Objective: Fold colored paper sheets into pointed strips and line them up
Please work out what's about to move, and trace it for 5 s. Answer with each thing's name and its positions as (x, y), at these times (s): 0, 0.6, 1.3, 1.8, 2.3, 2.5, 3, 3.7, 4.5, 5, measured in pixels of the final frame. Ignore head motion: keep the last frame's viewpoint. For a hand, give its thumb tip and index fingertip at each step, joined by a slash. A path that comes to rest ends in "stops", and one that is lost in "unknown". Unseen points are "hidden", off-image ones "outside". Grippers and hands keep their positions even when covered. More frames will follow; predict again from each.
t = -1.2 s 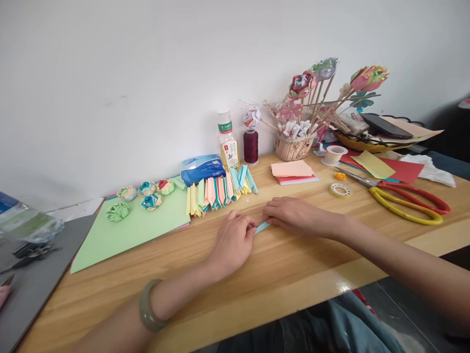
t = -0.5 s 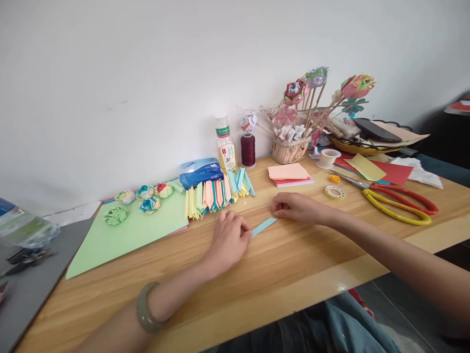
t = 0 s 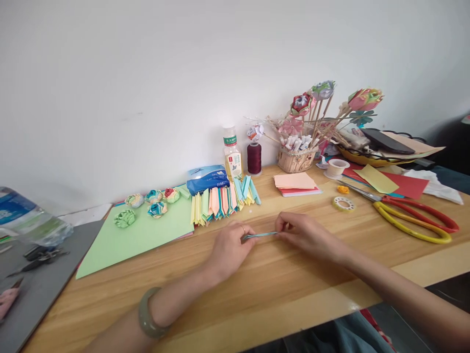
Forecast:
light blue folded paper strip: (261, 235) (266, 258) (305, 282) (228, 190) (227, 198) (227, 198) (227, 198) (227, 198) hidden hidden
stack of small colored paper sheets: (296, 183) (296, 183) (296, 183) (296, 183) (296, 183) (303, 193) (306, 197) (308, 201) (307, 167) (341, 165)
left hand: (255, 239)/(256, 241) (273, 260)/(274, 266) (293, 288)/(293, 296) (222, 195)/(225, 191) (274, 195)/(276, 188) (294, 189)/(285, 172) (291, 199)/(290, 186) (287, 202)/(291, 188) (287, 172)/(295, 151) (291, 190)/(290, 174)
right hand: (276, 232)/(277, 234) (284, 259)/(277, 268) unknown

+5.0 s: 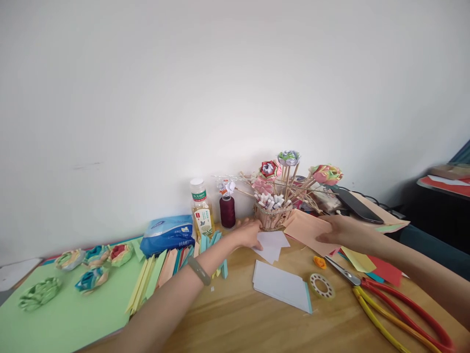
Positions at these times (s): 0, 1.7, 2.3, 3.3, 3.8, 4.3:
stack of small colored paper sheets: (311, 232) (276, 266) (269, 236) (268, 226) (268, 230) (270, 232)
left hand: (263, 253)/(263, 231) (260, 265)/(270, 235) (261, 231)/(258, 225) (256, 231)/(251, 211) unknown

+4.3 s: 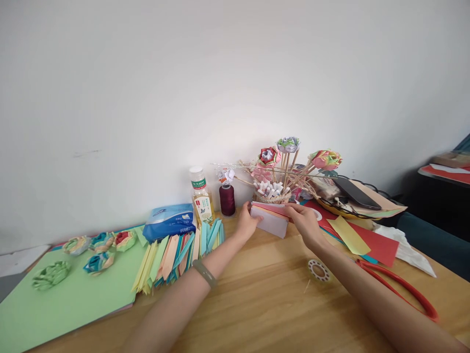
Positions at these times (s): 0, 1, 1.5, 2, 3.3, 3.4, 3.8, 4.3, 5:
red paper sheet: hidden hidden hidden hidden hidden hidden (281, 203) (270, 221) (269, 211)
left hand: (261, 217)/(251, 200) (260, 217)/(255, 210) (260, 222)/(258, 211) unknown
right hand: (286, 208)/(278, 208) (291, 215)/(284, 212) (293, 210)/(286, 209) (305, 200)/(301, 198) (284, 211)/(282, 210) (280, 216)/(279, 215) (296, 203)/(293, 208) (281, 214)/(277, 212) (282, 213)/(281, 208)

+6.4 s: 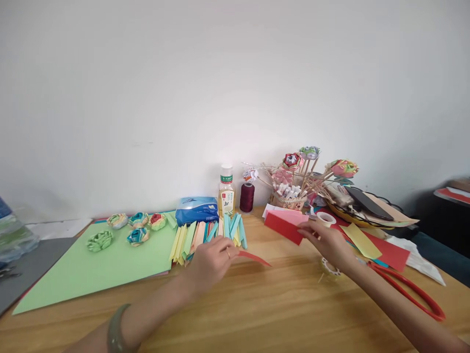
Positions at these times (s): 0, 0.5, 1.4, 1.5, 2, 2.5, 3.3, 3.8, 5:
red paper sheet: (251, 257) (250, 296) (255, 307) (253, 308) (252, 309) (252, 311) (253, 311) (257, 288) (252, 289)
left hand: (236, 250)/(239, 255) (239, 305)/(240, 311) (230, 314)/(236, 314) (229, 315)/(235, 316) (229, 313)/(234, 319) (229, 314)/(235, 327) (226, 316)/(232, 329) (238, 315)/(259, 300) (223, 331)/(241, 314)
right hand: (301, 228)/(296, 229) (263, 308)/(252, 293) (269, 299)/(271, 294) (269, 299)/(272, 292) (268, 293)/(274, 293) (267, 293)/(278, 299) (270, 293)/(274, 295) (263, 275)/(269, 278) (258, 345)/(239, 299)

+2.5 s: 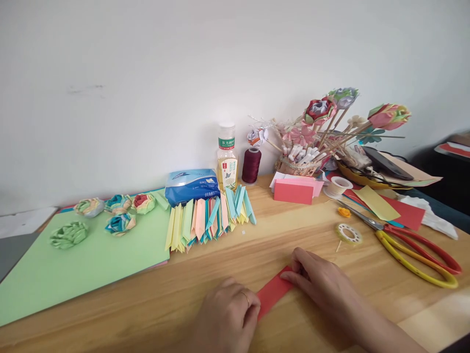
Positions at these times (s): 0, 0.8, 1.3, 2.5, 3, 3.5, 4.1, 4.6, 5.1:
red paper sheet: (272, 292) (272, 291) (274, 267) (272, 273) (271, 284) (272, 279) (276, 291) (276, 287) (266, 283)
left hand: (247, 301)/(256, 313) (243, 301)/(251, 314) (257, 299)/(279, 280) (242, 318)/(261, 298) (216, 317)/(256, 305) (252, 281)/(258, 263) (265, 281)/(273, 272) (266, 332)/(267, 323) unknown
right hand: (285, 270)/(298, 276) (287, 269)/(293, 271) (279, 252)/(287, 256) (289, 335)/(261, 289) (299, 278)/(282, 252) (295, 286)/(286, 275) (302, 332)/(282, 296) (283, 320)/(285, 324) (276, 309)/(275, 318)

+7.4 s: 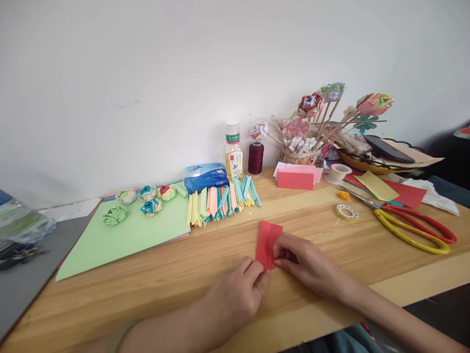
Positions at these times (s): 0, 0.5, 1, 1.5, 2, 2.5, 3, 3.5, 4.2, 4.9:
red paper sheet: (267, 245) (271, 255) (285, 276) (285, 277) (286, 278) (286, 278) (287, 276) (280, 266) (269, 249) (267, 244)
left hand: (266, 279)/(266, 275) (259, 265)/(262, 258) (260, 260)/(262, 258) (261, 260)/(264, 257) (259, 260)/(263, 256) (261, 261)/(265, 256) (260, 262)/(265, 256) (250, 251)/(271, 245) (252, 266)/(266, 262) (260, 266)/(262, 265)
right hand: (282, 258)/(279, 262) (270, 288)/(263, 272) (274, 247)/(270, 248) (275, 247)/(268, 249) (274, 256)/(270, 259) (277, 257)/(270, 258) (288, 258)/(280, 262) (305, 279)/(291, 282) (277, 269)/(272, 269) (275, 256)/(278, 264)

